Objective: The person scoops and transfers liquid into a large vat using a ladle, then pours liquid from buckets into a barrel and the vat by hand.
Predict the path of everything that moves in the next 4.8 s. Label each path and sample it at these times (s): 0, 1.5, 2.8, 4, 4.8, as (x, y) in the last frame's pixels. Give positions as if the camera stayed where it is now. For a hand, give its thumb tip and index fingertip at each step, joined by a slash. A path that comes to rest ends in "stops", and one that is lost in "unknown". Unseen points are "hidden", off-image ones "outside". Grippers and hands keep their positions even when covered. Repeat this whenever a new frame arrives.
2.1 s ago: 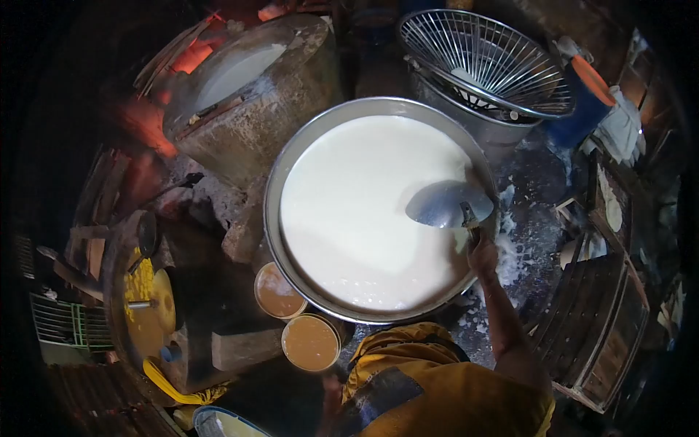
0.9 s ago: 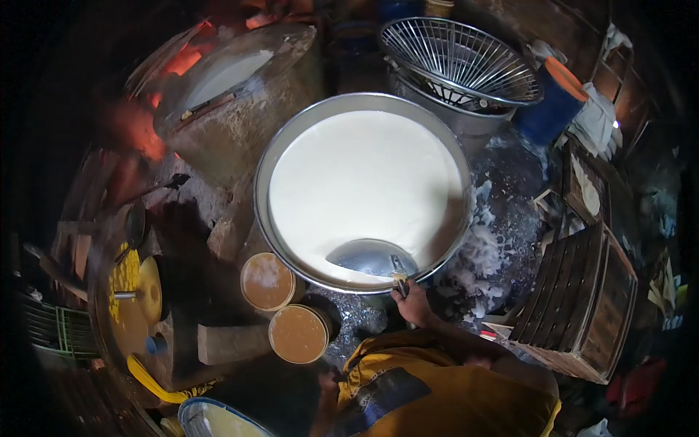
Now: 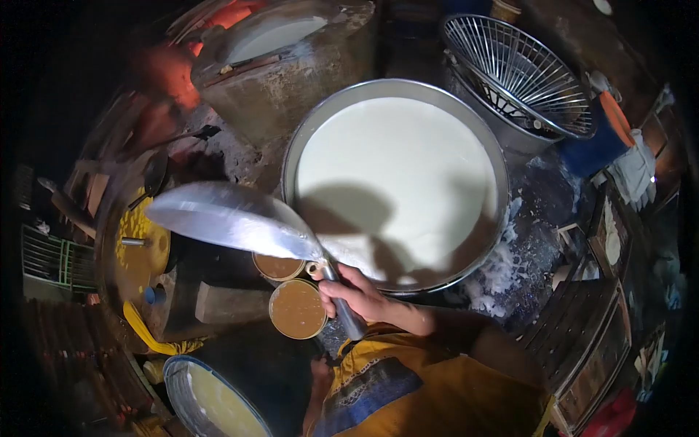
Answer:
large metal ladle: (238, 222) (178, 308) (247, 403) (224, 345) (370, 185)
left hand: (329, 359)/(330, 357) outside outside outside (336, 372)/(335, 375)
right hand: (323, 287)/(317, 279) (241, 343)/(240, 339) (260, 397)/(260, 391) (273, 366)/(274, 360) (412, 220)/(417, 219)

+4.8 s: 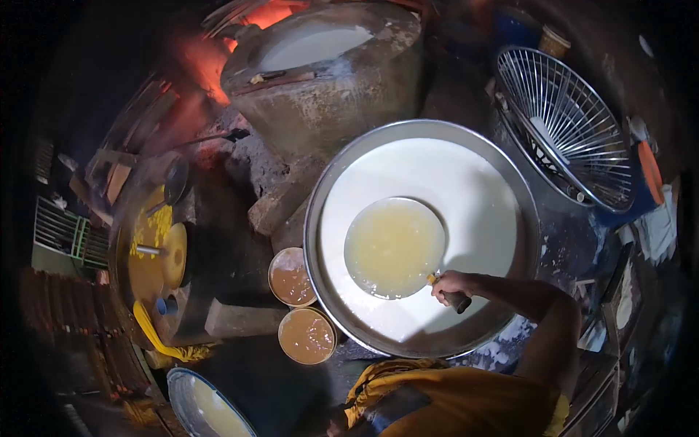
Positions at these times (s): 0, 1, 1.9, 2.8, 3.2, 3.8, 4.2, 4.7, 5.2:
large metal ladle: (396, 250) (411, 204) (483, 203) (193, 327) (169, 381) (244, 411) (230, 426) (201, 398) (292, 295)
left hand: (333, 408)/(332, 409) (348, 385)/(343, 380) (345, 381)/(342, 378) outside outside outside outside outside outside
right hand: (433, 293)/(439, 294) (416, 251)/(419, 255) (489, 255)/(489, 255) (253, 370)/(254, 365) (206, 396)/(205, 392) (260, 412)/(260, 409) (245, 432)/(246, 429) (237, 424)/(237, 422) (355, 332)/(359, 334)

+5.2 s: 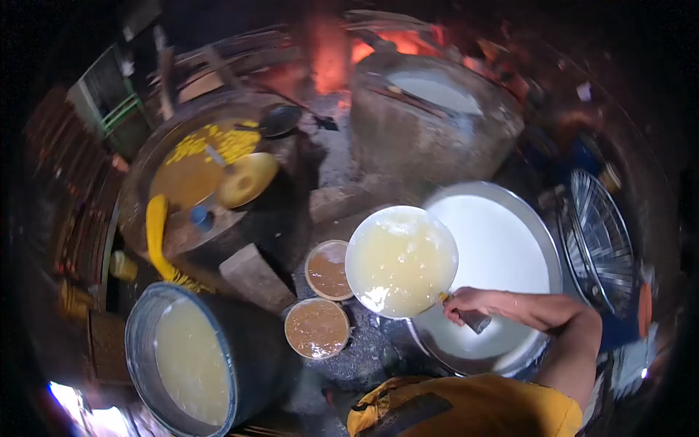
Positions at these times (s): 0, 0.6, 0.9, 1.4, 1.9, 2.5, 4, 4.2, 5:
large metal ladle: (403, 263) (479, 257) (481, 245) (477, 244) (498, 251) (566, 275) (477, 317) (487, 331) (559, 321)
left hand: (281, 435)/outside (334, 390)/(330, 388) (342, 365)/(341, 362) (361, 366)/(360, 362) (352, 358)/(360, 354) (347, 374)/(348, 374) (332, 392)/(333, 394) (333, 392)/(336, 393) (335, 384)/(333, 385)
right hand: (446, 313)/(451, 315) (490, 301)/(492, 301) (488, 285)/(490, 286) (482, 281)/(483, 283) (501, 289)/(501, 291) (556, 307)/(559, 310) (487, 353)/(496, 343) (497, 366)/(506, 358) (572, 348)/(579, 341)

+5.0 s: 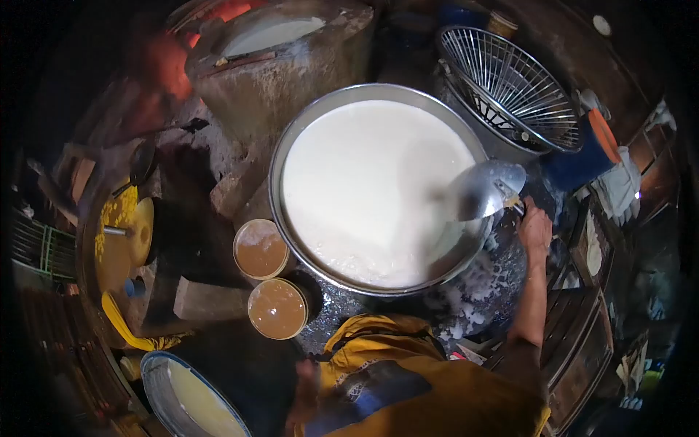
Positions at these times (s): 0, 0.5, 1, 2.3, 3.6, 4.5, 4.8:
large metal ladle: (487, 191) (445, 137) (453, 179) (361, 269) (327, 132) (327, 218) (351, 242)
left hand: (312, 353)/(312, 355) (305, 354)/(307, 354) (316, 364)/(316, 361) (310, 361)/(314, 363) (328, 367)/(330, 366) (318, 362)/(322, 364) (316, 362)/(319, 359)
right hand: (521, 216)/(526, 205) (475, 166)/(484, 156) (482, 202)/(488, 201) (404, 302)/(408, 289) (329, 171)/(339, 165) (356, 249)/(363, 236) (382, 272)/(389, 259)

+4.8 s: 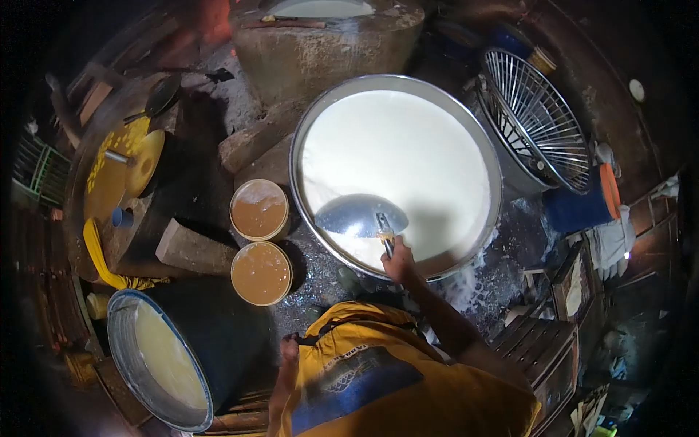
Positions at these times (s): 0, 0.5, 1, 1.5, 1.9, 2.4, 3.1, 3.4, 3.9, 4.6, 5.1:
large metal ladle: (363, 217) (404, 254) (454, 257) (506, 245) (531, 254) (506, 164) (470, 211) (452, 230) (420, 243) (354, 189) (396, 82)
left hand: (293, 334)/(296, 332) (292, 326)/(296, 329) (295, 319)/(296, 324) (295, 317)/(297, 321) (293, 313)/(298, 314) (298, 327)/(297, 326) (293, 317)/(295, 317) (290, 309)/(295, 311) (294, 319)/(292, 324) (296, 320)/(298, 322) (294, 335)/(297, 338)
right hand: (386, 254)/(395, 242) (422, 288)/(426, 270) (484, 287)/(489, 269) (551, 261)/(548, 244) (575, 242)/(574, 242) (524, 210)/(534, 204) (478, 250)/(488, 244) (457, 272)/(471, 266) (424, 286)/(436, 280) (373, 237)/(379, 234) (382, 137)/(391, 139)

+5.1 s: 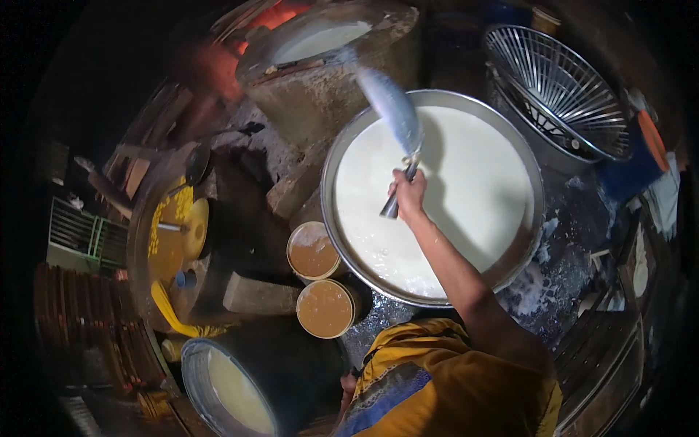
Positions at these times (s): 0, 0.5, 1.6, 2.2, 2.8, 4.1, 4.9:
large metal ladle: (391, 111) (397, 116) (376, 215) (410, 261) (465, 282) (568, 212) (509, 169)
left hand: (356, 364)/(359, 366) (373, 378)/(369, 379) (362, 367)/(365, 364) (359, 362)/(360, 360) (357, 354)/(360, 355) (356, 344)/(358, 350) (350, 360)/(349, 358)
right hand: (394, 172)/(404, 171) (389, 153)/(398, 152) (400, 251)/(409, 239) (437, 294)/(444, 281) (498, 311)/(503, 293) (612, 228)/(613, 214) (527, 206)/(536, 196)

